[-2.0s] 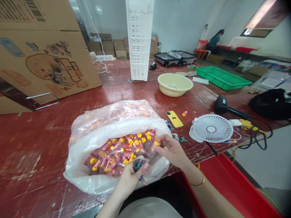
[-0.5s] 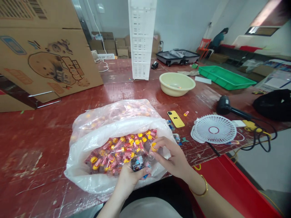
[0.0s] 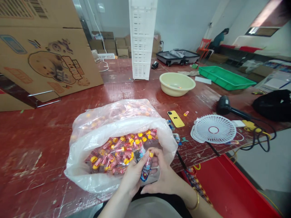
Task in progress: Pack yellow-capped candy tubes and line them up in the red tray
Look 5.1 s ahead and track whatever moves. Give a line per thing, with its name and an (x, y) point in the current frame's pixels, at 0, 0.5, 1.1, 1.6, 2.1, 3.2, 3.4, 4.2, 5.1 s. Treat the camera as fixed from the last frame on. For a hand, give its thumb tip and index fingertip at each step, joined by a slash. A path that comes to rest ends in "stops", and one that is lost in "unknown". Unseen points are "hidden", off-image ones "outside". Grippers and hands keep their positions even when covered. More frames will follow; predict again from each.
stack of blue and black label sleeves: (139, 156) (143, 158) (142, 159) (163, 204) (156, 204) outside outside (127, 176) (132, 157)
yellow-capped candy tube: (147, 167) (152, 163) (154, 164) (226, 182) (196, 177) hidden hidden hidden hidden
left hand: (150, 153)/(153, 156) (155, 159)/(156, 159) (157, 163)/(156, 161) (170, 204)/(173, 216) (162, 201)/(165, 199) outside/(150, 212) outside (138, 171)/(135, 171) (144, 157)/(140, 159)

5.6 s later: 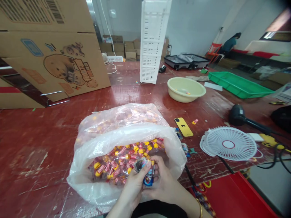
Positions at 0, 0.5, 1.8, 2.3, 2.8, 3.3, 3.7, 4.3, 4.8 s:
stack of blue and black label sleeves: (141, 166) (144, 170) (142, 179) (135, 175) (140, 174) (140, 172) (142, 170) (146, 173) (150, 176)
yellow-capped candy tube: (149, 172) (156, 171) hidden hidden hidden hidden hidden hidden hidden
yellow-capped candy tube: hidden hidden hidden hidden (155, 157) (148, 174) (153, 171) (158, 175) (164, 177)
left hand: (151, 161)/(153, 163) (156, 169)/(156, 167) (154, 180)/(151, 173) (145, 173)/(146, 175) (154, 182)/(147, 179) (152, 170)/(154, 169) (155, 172)/(155, 170) (160, 175)/(159, 172) (159, 174)/(161, 172)
right hand: (144, 194)/(149, 162) (150, 185)/(154, 163) (210, 193)/(215, 192) (150, 164)/(150, 151) (158, 163)/(158, 155) (149, 178)/(151, 165) (151, 186)/(154, 164) (153, 192)/(158, 166) (172, 175)/(174, 170)

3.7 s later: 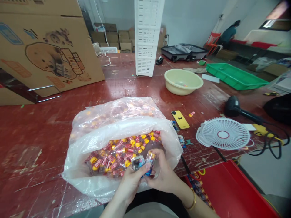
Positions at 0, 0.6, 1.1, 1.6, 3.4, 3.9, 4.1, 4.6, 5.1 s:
stack of blue and black label sleeves: (138, 163) (142, 166) (146, 168) (148, 167) outside outside outside outside (151, 150)
yellow-capped candy tube: (149, 163) (154, 167) (160, 169) (208, 193) hidden hidden hidden hidden hidden
left hand: (151, 164)/(151, 162) (155, 167)/(155, 164) (155, 166)/(157, 164) (159, 168)/(155, 162) outside outside outside (118, 216)/(111, 168) (114, 162)/(117, 161)
right hand: (147, 178)/(150, 157) (149, 184)/(154, 159) (167, 166)/(169, 162) (211, 186)/(215, 190) unknown

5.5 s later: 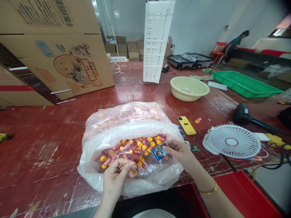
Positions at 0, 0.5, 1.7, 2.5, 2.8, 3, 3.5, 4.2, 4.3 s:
stack of blue and black label sleeves: (159, 153) (154, 167) (134, 180) (140, 168) (142, 171) stops
yellow-capped candy tube: hidden hidden hidden (159, 156) (160, 151) (159, 149) (159, 151) stops
left hand: (131, 160)/(131, 164) (124, 158)/(128, 162) (136, 170)/(143, 169) (148, 166)/(147, 166) (149, 167)/(150, 169) (152, 170)/(149, 171) (155, 174)/(150, 170) (155, 170)/(153, 172) (156, 171)/(151, 175)
right hand: (163, 148)/(163, 147) (157, 160)/(159, 161) (139, 166)/(140, 159) (163, 153)/(162, 150) (165, 150)/(167, 146) (164, 152)/(163, 142) (164, 154)/(165, 149) (165, 155)/(163, 151) (165, 156)/(163, 153)

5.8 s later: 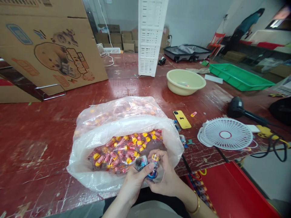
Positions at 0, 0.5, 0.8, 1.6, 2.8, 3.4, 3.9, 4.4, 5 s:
stack of blue and black label sleeves: (141, 163) (146, 167) (145, 167) (157, 173) (134, 170) (137, 168) stops
yellow-capped candy tube: (153, 166) (159, 170) (158, 170) (213, 193) hidden hidden hidden hidden hidden
left hand: (154, 164)/(153, 166) (160, 168)/(159, 164) (159, 168)/(158, 164) (167, 174)/(164, 168) (144, 170)/(141, 169) (149, 170)/(142, 171) (149, 169)/(145, 170) (149, 171)/(141, 173) (150, 170)/(143, 174)
right hand: (149, 180)/(154, 160) (153, 186)/(158, 162) (154, 185)/(159, 162) (221, 187)/(223, 193) (150, 149)/(148, 140) (152, 149)/(154, 145) (154, 153)/(153, 149) (154, 159)/(152, 155) (156, 154)/(157, 149)

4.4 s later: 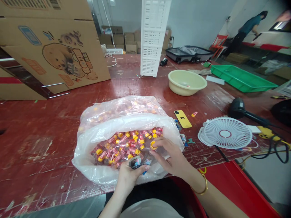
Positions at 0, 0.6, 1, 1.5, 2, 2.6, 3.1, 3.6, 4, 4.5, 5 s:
stack of blue and black label sleeves: (139, 163) (139, 164) (139, 164) (142, 157) (143, 160) (159, 169) (156, 166) (141, 162) (141, 159) (142, 160) (147, 156)
yellow-capped candy tube: (152, 149) (155, 147) (152, 151) (152, 159) (157, 161) (224, 195) hidden hidden hidden hidden hidden
yellow-capped candy tube: hidden hidden hidden hidden hidden hidden hidden hidden (159, 143) (152, 148) (158, 157)
left hand: (150, 166)/(142, 167) (151, 164)/(144, 168) (151, 165)/(144, 168) (152, 154)/(155, 156) (156, 161)/(155, 159) (168, 168)/(165, 162) (165, 167)/(164, 162) (151, 160)/(148, 159) (154, 160)/(151, 162) (155, 162)/(150, 161) (156, 156)/(157, 155)
right hand: (155, 153)/(153, 149) (156, 149)/(158, 144) (153, 152)/(155, 148) (146, 177)/(153, 152) (152, 173)/(158, 153) (230, 188)/(233, 194) (218, 196)/(221, 198) (157, 139)/(151, 136) (160, 142)/(166, 141) (152, 145)/(156, 143) (152, 170)/(157, 149)

